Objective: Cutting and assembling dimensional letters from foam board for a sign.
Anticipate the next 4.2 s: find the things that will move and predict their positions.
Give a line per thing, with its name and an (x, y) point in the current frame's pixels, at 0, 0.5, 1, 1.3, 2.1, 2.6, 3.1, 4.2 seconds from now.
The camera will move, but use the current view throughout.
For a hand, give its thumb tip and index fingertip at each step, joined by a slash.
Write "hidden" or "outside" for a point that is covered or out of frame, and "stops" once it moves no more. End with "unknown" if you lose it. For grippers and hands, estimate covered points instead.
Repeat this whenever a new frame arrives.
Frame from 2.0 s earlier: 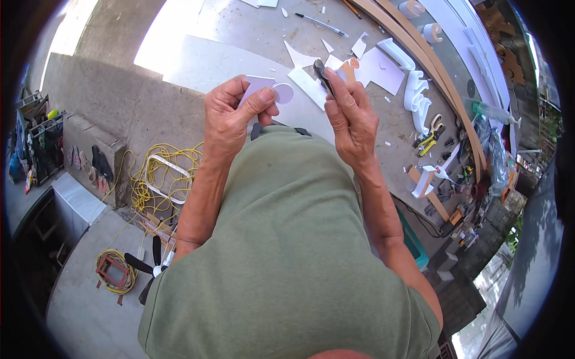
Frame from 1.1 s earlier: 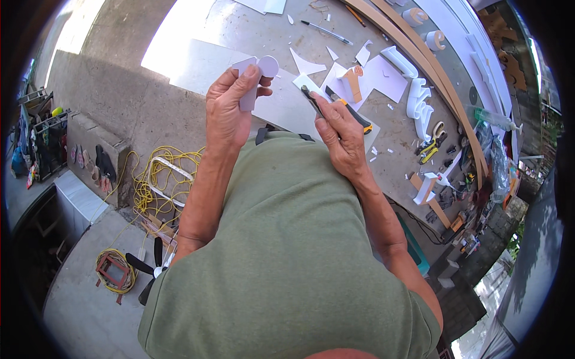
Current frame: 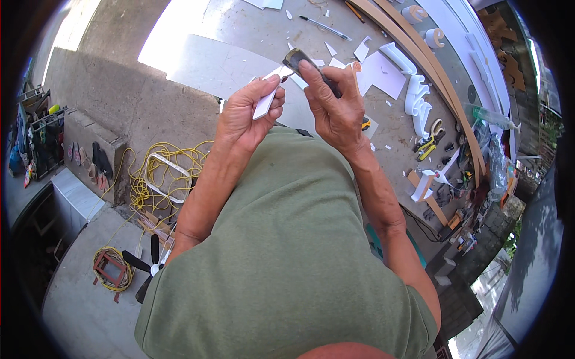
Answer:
flat white foam letter cutout: (270, 92) (278, 87) (287, 75) (291, 78) (296, 88) (294, 82) (281, 70) (270, 60)
dark sandpaper stick: (310, 71) (336, 50) (314, 88) (310, 86) (293, 78) (301, 91) (298, 108) (311, 68)
left hand: (270, 77)/(278, 77) (274, 77)/(281, 70) (286, 80)/(284, 68) (291, 85)/(288, 77) (291, 91)/(290, 84) (293, 91)/(291, 84) (282, 80)/(278, 71) (280, 69)/(272, 60)
right hand: (307, 87)/(302, 62) (327, 67)/(330, 42) (315, 104)/(312, 78) (308, 95)/(306, 71) (306, 99)/(296, 90) (305, 101)/(299, 87) (307, 111)/(300, 98) (311, 89)/(311, 62)

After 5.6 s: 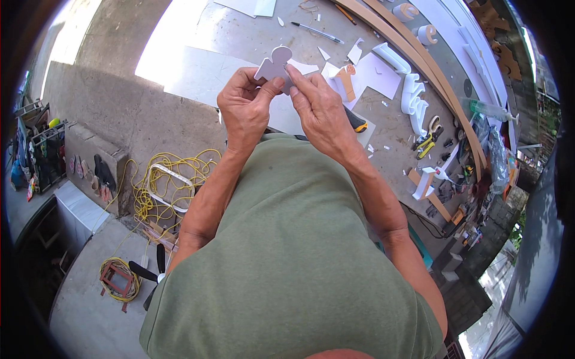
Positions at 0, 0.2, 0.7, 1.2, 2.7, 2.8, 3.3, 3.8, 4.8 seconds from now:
flat white foam letter cutout: (276, 67) (287, 74) (280, 76) (280, 82) (290, 82) (290, 79) (285, 85) (287, 88) (290, 89)
dark sandpaper stick: hidden (296, 84) (294, 95) (291, 104) (300, 72) (300, 76) (301, 99) (298, 99) (301, 90)
left hand: (280, 80)/(274, 76) (286, 87)/(281, 82) (281, 89)/(276, 82) (281, 89)/(276, 79) (289, 78)/(285, 71) (288, 77)/(284, 71) (288, 89)/(284, 84) (286, 99)/(283, 94) (289, 99)/(289, 88)
right hand: (293, 94)/(291, 72) (298, 94)/(295, 74) (296, 99)/(290, 82) (297, 112)/(291, 95) (305, 96)/(307, 72) (305, 96)/(306, 76) (296, 100)/(290, 97) (295, 102)/(288, 100) (300, 97)/(296, 84)

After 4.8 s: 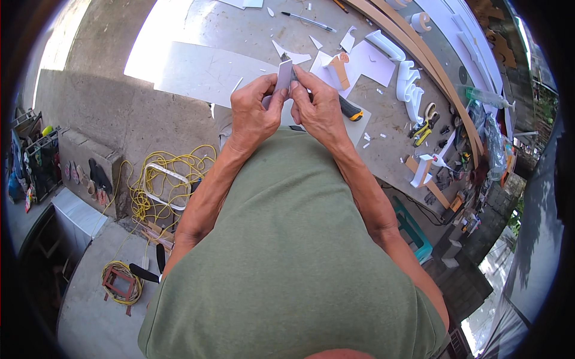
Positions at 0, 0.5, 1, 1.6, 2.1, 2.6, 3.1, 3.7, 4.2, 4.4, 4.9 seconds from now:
flat white foam letter cutout: (283, 79) (282, 83) (285, 85) (288, 86) (272, 88) (271, 94) (269, 90) (268, 95) (268, 88) (268, 78) (272, 70)
dark sandpaper stick: (294, 79) (294, 83) (292, 66) (298, 66) (296, 87) (312, 76) (312, 72) (287, 68) (293, 63) (282, 86) (287, 87)
left hand: (282, 89)/(282, 78) (283, 94)/(282, 79) (285, 84)/(286, 74) (288, 81)/(287, 71) (276, 82)/(279, 73) (272, 88)/(276, 78) (268, 82)/(276, 71) (269, 82)/(282, 72) (267, 79)/(278, 66) (268, 68)/(274, 50) (270, 65)/(274, 46)
right hand: (293, 86)/(289, 74) (300, 89)/(299, 69) (293, 84)/(293, 60) (302, 87)/(301, 62) (307, 99)/(301, 74) (313, 96)/(309, 73) (309, 97)/(308, 70) (292, 98)/(283, 71) (297, 89)/(291, 62) (291, 106)/(283, 75) (295, 111)/(283, 82)

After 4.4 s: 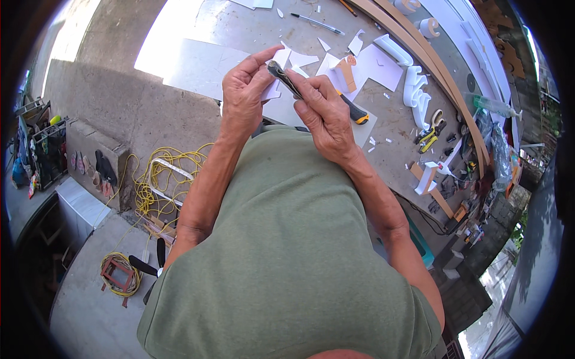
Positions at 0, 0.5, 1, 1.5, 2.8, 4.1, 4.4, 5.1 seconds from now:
flat white foam letter cutout: (275, 75) (279, 67) (277, 61) (272, 58) (363, 91) (328, 82) (324, 86) (325, 89)
dark sandpaper stick: (287, 82) (292, 83) (288, 86) (293, 93) (350, 119) stops
white 3D letter with brown backing: (346, 73) (346, 73) (346, 73) (346, 73) (351, 73) (338, 72) (335, 74) (332, 77)
left hand: (275, 65)/(281, 48) (277, 62)/(282, 44) (270, 55)/(278, 35) (264, 47)/(268, 28) (351, 72)/(330, 48) (328, 70)/(339, 54) (325, 80)/(342, 55) (325, 88)/(343, 58)
right hand: (296, 103)/(289, 72) (300, 108)/(288, 79) (297, 107)/(284, 79) (298, 102)/(284, 76) (369, 100)/(364, 96) (324, 111)/(345, 79) (312, 122)/(344, 77) (311, 125)/(352, 70)

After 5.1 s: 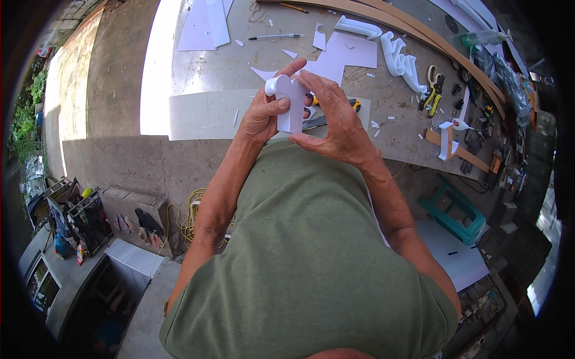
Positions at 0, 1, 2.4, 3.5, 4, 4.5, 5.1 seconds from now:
flat white foam letter cutout: (291, 101) (310, 85) (314, 96) (288, 110) (279, 114) (277, 59) (275, 62)
white 3D letter with brown backing: (279, 94) (300, 80) (302, 88) (285, 94) (280, 98) (287, 59) (278, 68)
left hand: (288, 101)/(301, 63) (308, 93)/(306, 87) (306, 113)/(288, 86) (290, 128)/(284, 99) (283, 130)/(280, 99) (280, 91)/(267, 78) (278, 83)/(267, 72)
right hand: (294, 137)/(302, 75) (307, 111)/(322, 54) (313, 105)/(320, 73) (302, 116)/(297, 85) (291, 115)/(294, 86) (294, 50)/(296, 57) (287, 55)/(293, 68)

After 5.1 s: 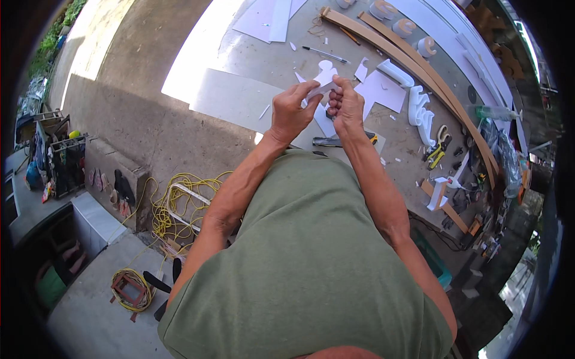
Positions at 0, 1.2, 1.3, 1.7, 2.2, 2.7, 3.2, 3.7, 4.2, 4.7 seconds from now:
white 3D letter with brown backing: (323, 83) (323, 108) (325, 110) (338, 116) (330, 126) (332, 137) (336, 131) (331, 137) stops
left hand: (321, 96)/(317, 83) (300, 110)/(310, 100) (302, 110)/(313, 103) (311, 117)/(320, 114) (314, 118)/(327, 126) (311, 131)/(324, 135) (327, 150)/(330, 125) (331, 156)/(331, 124) (334, 156)/(331, 125) (332, 155)/(328, 129)
right hand: (337, 76)/(336, 89) (331, 118)/(335, 90) (332, 117)/(335, 93) (355, 103)/(341, 105) (348, 111)/(335, 111) (350, 124)/(338, 114) (340, 135)/(341, 116) (331, 144)/(336, 124) (338, 143)/(338, 121) (336, 143)/(338, 121)

